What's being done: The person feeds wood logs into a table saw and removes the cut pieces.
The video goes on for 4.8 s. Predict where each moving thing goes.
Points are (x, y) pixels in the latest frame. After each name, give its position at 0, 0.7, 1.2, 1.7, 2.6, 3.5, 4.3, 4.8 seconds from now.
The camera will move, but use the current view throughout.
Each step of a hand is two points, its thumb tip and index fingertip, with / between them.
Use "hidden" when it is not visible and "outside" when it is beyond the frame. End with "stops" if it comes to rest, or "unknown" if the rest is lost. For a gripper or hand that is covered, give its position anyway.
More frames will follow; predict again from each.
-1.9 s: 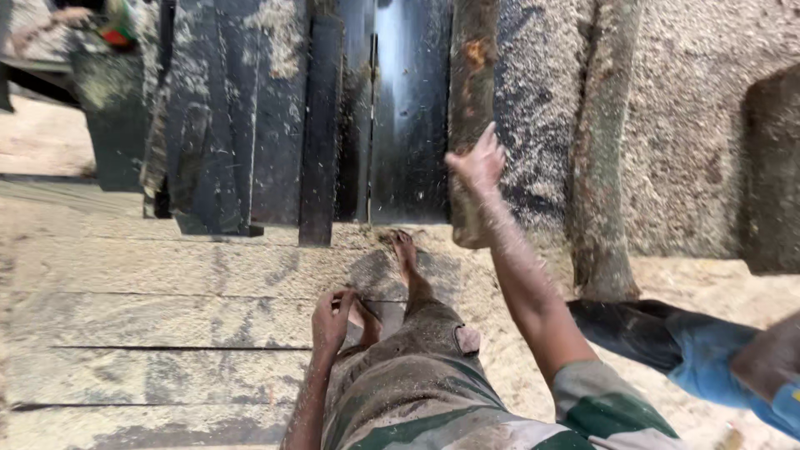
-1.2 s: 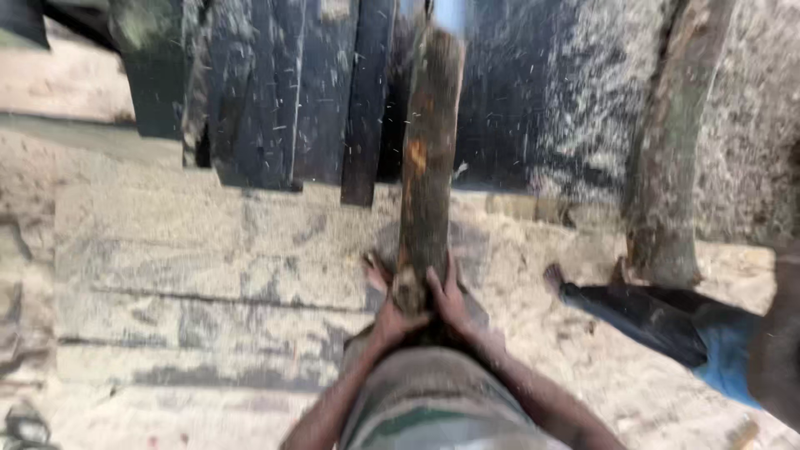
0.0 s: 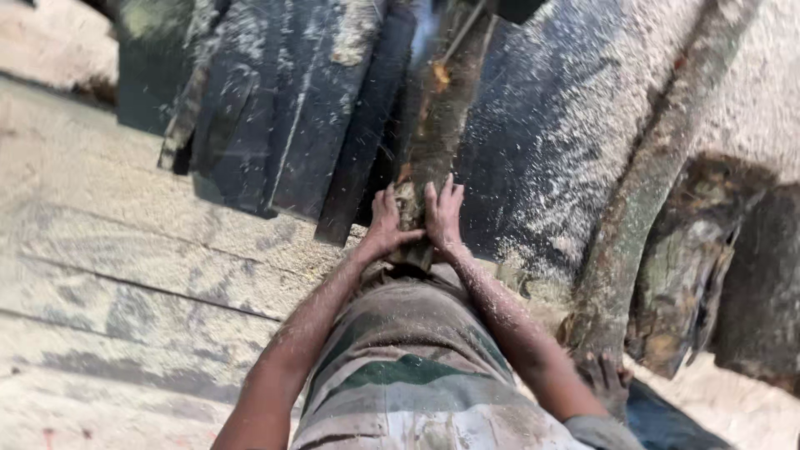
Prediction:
short log with orange knot: (439, 115) (439, 73) (445, 52) (476, 22) (467, 96) (351, 143) (419, 103) (404, 102)
left hand: (423, 239)/(389, 187) (432, 190)/(403, 175) (450, 134)/(415, 123) (424, 207)/(405, 194) (359, 295)/(351, 286) (322, 295)/(309, 273) (320, 246)/(303, 227) (359, 224)/(358, 194)
right hand: (431, 200)/(439, 179) (443, 188)/(453, 167) (460, 135)/(465, 117) (508, 8)/(514, 1) (485, 148)/(513, 136) (291, 240)/(324, 200) (288, 181)/(297, 164) (394, 206)/(406, 186)

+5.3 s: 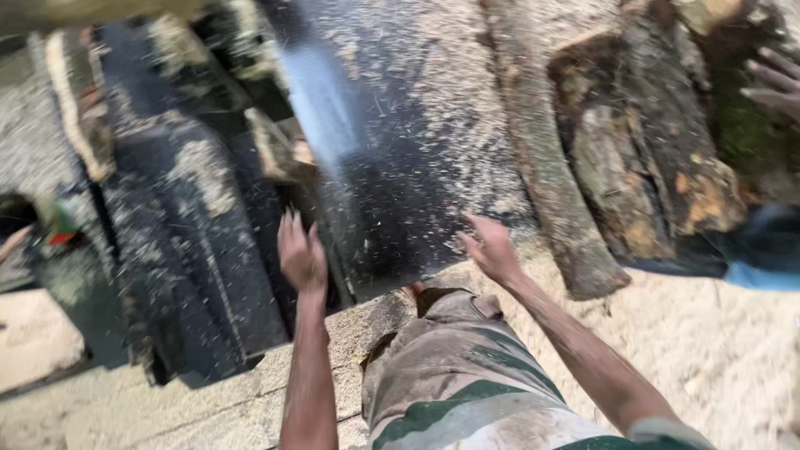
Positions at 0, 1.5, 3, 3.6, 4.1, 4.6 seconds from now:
long thin curved log: (535, 138) (471, 99) (420, 331) (432, 317) (421, 304) (387, 223)
left hand: (311, 228)/(295, 217) (479, 252)/(466, 260) outside outside/(501, 444) (512, 449)/(491, 421) (488, 367)/(469, 345)
right hand: (463, 240)/(466, 218) (508, 238)/(510, 243) outside/(488, 423) outside/(496, 404) outside/(487, 396) (453, 363)/(463, 312)

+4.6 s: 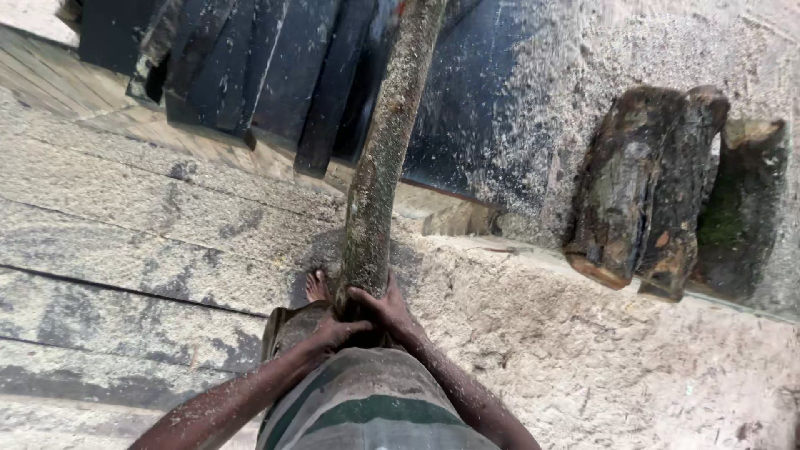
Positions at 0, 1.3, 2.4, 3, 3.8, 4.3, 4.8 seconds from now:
long thin curved log: (386, 144) (421, 24) outside outside outside (410, 251) (353, 307)
left hand: (372, 327)/(363, 304) (421, 150)/(388, 153) (360, 225)/(351, 228) (309, 312)/(293, 320) (340, 302)/(332, 291) (375, 389)/(362, 355) outside
right hand: (355, 295)/(384, 267) (408, 105)/(426, 102) outside/(473, 7) (495, 194)/(532, 183) (457, 293)/(460, 286) (385, 329)/(415, 302) (311, 439)/(356, 404)

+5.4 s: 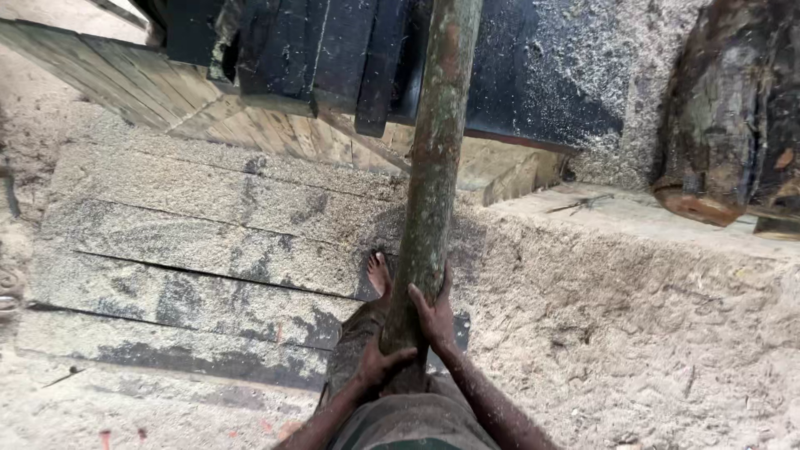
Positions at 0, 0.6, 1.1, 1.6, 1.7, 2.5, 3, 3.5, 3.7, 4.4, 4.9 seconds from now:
long thin curved log: (435, 169) (440, 82) (448, 30) outside outside outside outside outside outside (404, 258) (361, 250)
left hand: (415, 351)/(402, 324) (431, 277)/(387, 242) (448, 203)/(401, 177) (455, 114)/(404, 89) (454, 95)/(403, 72) (356, 263)/(354, 269) (329, 299)/(319, 306) (340, 230)/(332, 234) (384, 214)/(380, 223) (361, 445)/(351, 399) (333, 449)/(325, 414)
right hand: (415, 286)/(453, 259) (419, 202)/(454, 182) (447, 124)/(467, 112) (453, 42)/(475, 33) (456, 39)/(472, 33) outside (480, 158)/(503, 131) (480, 272)/(480, 266) (467, 315)/(463, 307) (386, 312)/(422, 287) (344, 330)/(386, 296)

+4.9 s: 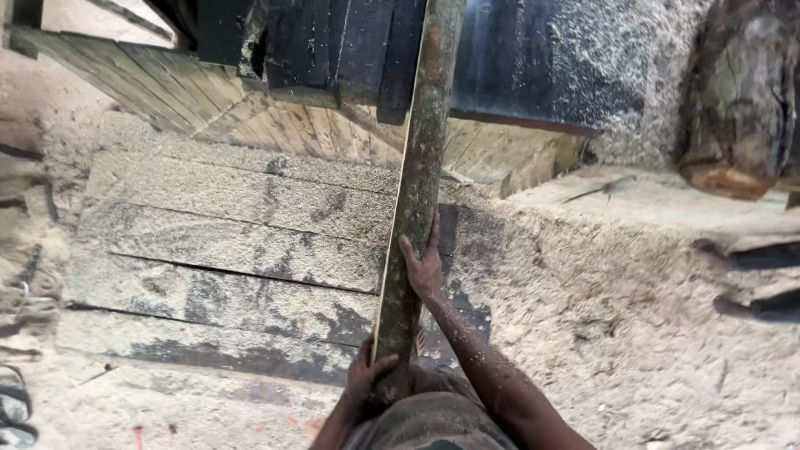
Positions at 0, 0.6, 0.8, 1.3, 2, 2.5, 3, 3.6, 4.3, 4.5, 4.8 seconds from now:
long thin curved log: (420, 175) (437, 76) (448, 33) outside outside outside outside hidden hidden hidden hidden
thick log with loose bark: (738, 100) (738, 100) (738, 100) (738, 100) (738, 100) (738, 100) (738, 100) (738, 100) (618, 99) (634, 49) (640, 42)
left hand: (395, 364)/(383, 340) (417, 252)/(398, 234) (429, 214)/(407, 207) (435, 136)/(403, 116) outside outside outside (472, 109)/(468, 117) outside (701, 67)/(678, 4) (642, 116)/(641, 63)
right hand: (405, 246)/(442, 221) (424, 139)/(458, 123) (421, 133)/(462, 120) (419, 73)/(463, 53) outside (523, 100)/(524, 106) (595, 118)/(589, 126) (685, 186)/(661, 190) (655, 145)/(617, 152) (654, 150)/(613, 152) (628, 142)/(609, 153)

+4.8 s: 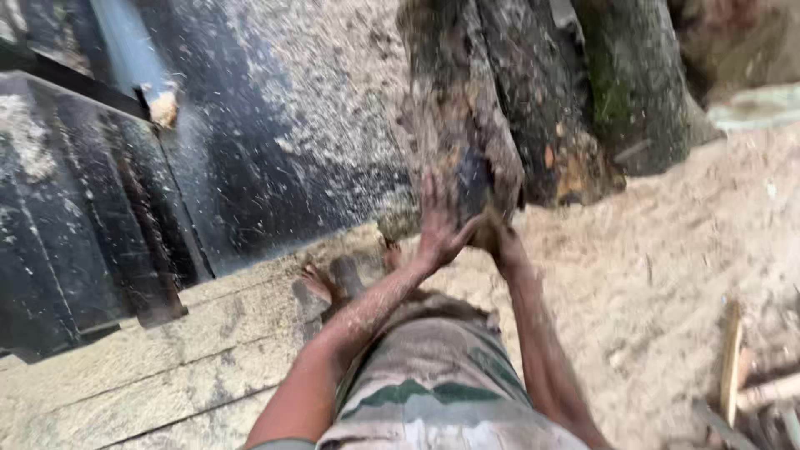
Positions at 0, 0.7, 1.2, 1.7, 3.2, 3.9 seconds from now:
thick log with loose bark: (460, 112) (439, 124) (454, 126) (468, 137) (457, 133) (395, 133)
left hand: (478, 224)/(448, 182) (440, 180)/(406, 178) (507, 178)/(462, 156) (501, 208)/(448, 171) (475, 233)/(420, 213) (390, 223)/(405, 211)
right hand: (489, 228)/(488, 220) (448, 204)/(487, 168) (487, 212)/(502, 180) (518, 208)/(513, 202) (506, 213)/(500, 219) (428, 222)/(463, 211)

